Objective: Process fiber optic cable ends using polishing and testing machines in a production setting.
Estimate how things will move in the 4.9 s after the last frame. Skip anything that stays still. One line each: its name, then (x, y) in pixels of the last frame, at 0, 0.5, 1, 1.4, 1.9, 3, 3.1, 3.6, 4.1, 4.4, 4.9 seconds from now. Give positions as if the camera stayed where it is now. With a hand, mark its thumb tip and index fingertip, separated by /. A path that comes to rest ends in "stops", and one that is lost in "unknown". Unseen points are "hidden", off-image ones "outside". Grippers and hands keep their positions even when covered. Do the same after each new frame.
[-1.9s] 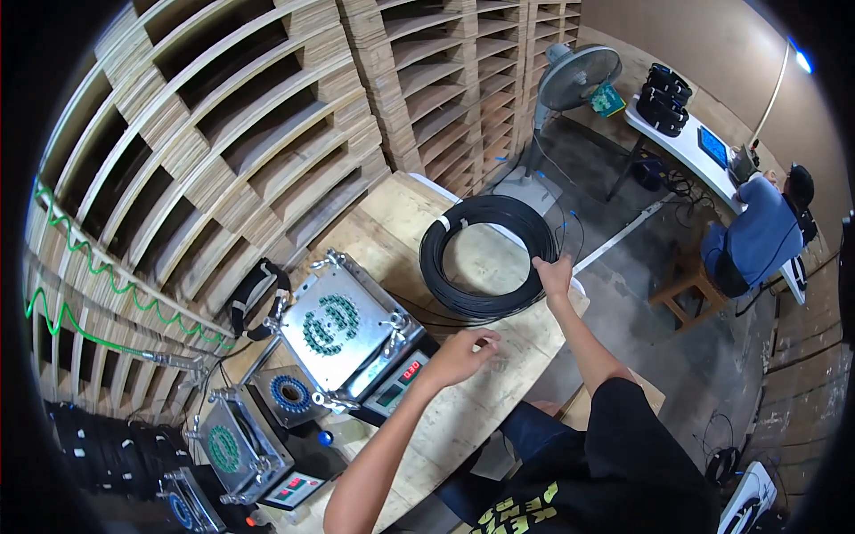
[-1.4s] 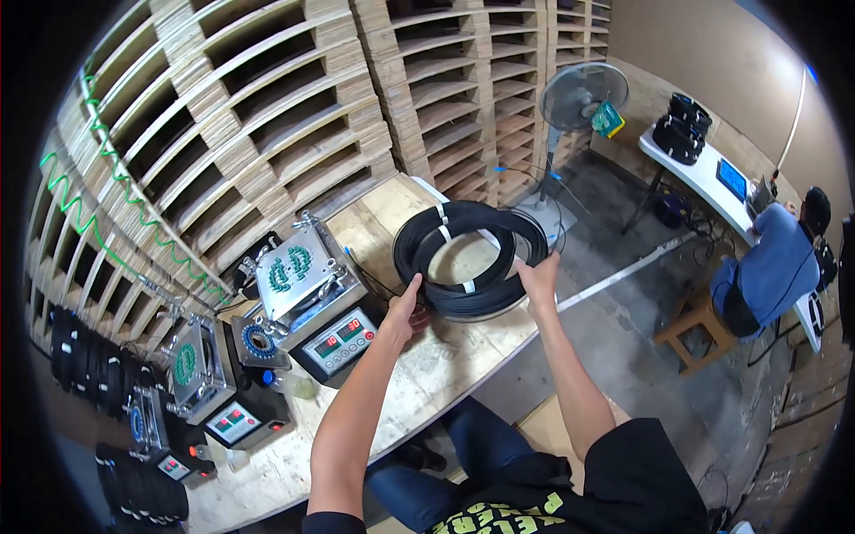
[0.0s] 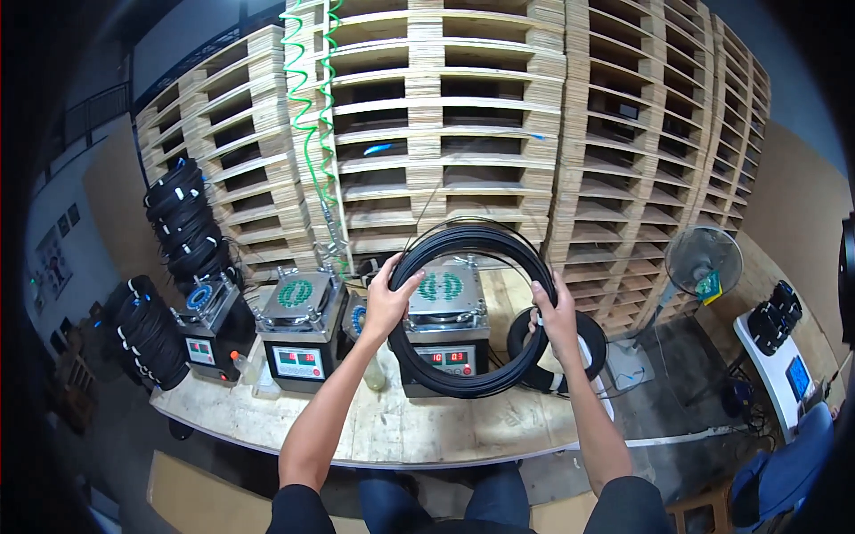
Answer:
black fiber optic cable coil: (470, 311) (434, 320) (437, 322) (439, 326) (443, 335) stops
blue fiber connector: (378, 148) (317, 173) (323, 237) (339, 250) (371, 204) (422, 119) (420, 122) (444, 245) (443, 321) (449, 335) (450, 343)
blue fiber connector: (537, 136) (526, 233) (473, 199) (491, 197) (483, 203) (453, 99) (455, 113) (450, 244) (450, 318) (456, 330) (456, 340)
left hand: (426, 275)/(411, 259) (399, 290)/(381, 277) (399, 293)/(383, 289) (395, 293)/(388, 292) (393, 292)/(391, 295) (421, 142)/(430, 144) (419, 144)/(428, 145) (442, 262)/(443, 267) (446, 332)/(437, 330) (448, 347)/(435, 339) (448, 357)/(437, 340)
right hand: (537, 284)/(543, 272) (481, 294)/(501, 272) (482, 273)/(488, 267) (486, 280)/(488, 280) (499, 285)/(495, 282) (454, 125)/(449, 124) (457, 127)/(449, 126) (451, 254)/(437, 250) (448, 321)/(439, 320) (451, 333)/(442, 334) (450, 343)/(443, 343)

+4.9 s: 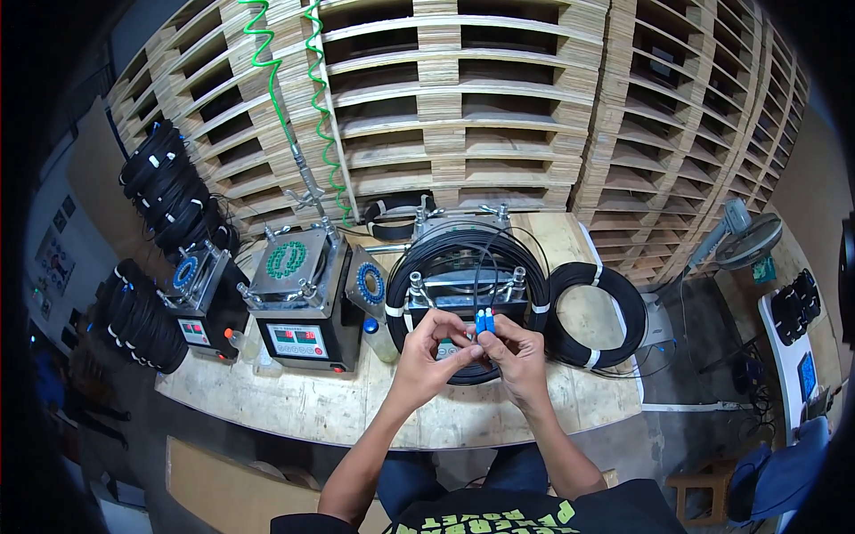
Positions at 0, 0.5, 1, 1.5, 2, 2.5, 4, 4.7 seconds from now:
blue fiber connector: (480, 322) (484, 333) (458, 358) (476, 358) (487, 350) (492, 347) (464, 283) (454, 141)
blue fiber connector: (489, 322) (493, 329) (470, 357) (486, 353) (500, 344) (506, 340) (479, 275) (496, 151)
left hand: (480, 351)/(466, 327) (479, 337)/(478, 323) (452, 319)/(449, 318) (481, 344)/(483, 323) (500, 338)/(501, 324) (480, 314)/(479, 312) (284, 291)/(287, 283) (469, 152)/(473, 147)
right hand: (484, 335)/(474, 332) (487, 342)/(477, 344) (471, 362)/(464, 356) (485, 362)/(474, 362) (494, 357)/(485, 360) (502, 354)/(487, 356) (480, 286)/(471, 286) (497, 173)/(484, 159)

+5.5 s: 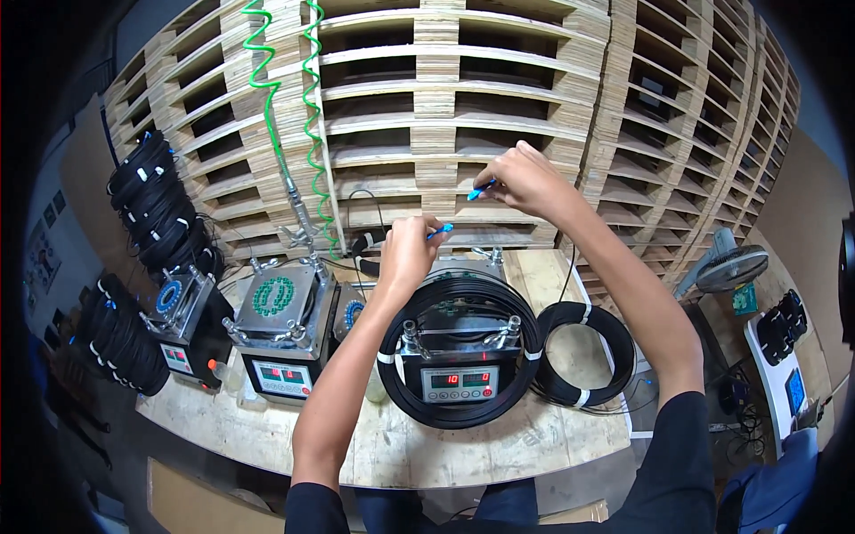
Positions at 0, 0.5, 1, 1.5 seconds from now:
blue fiber connector: (442, 230) (437, 246) stops
blue fiber connector: (477, 192) (467, 267) hidden hidden
left hand: (447, 235)/(443, 230) (440, 249)/(434, 246) stops
right hand: (489, 198)/(483, 186) (482, 260)/(482, 261) (479, 261)/(477, 262) (466, 264)/(466, 265)

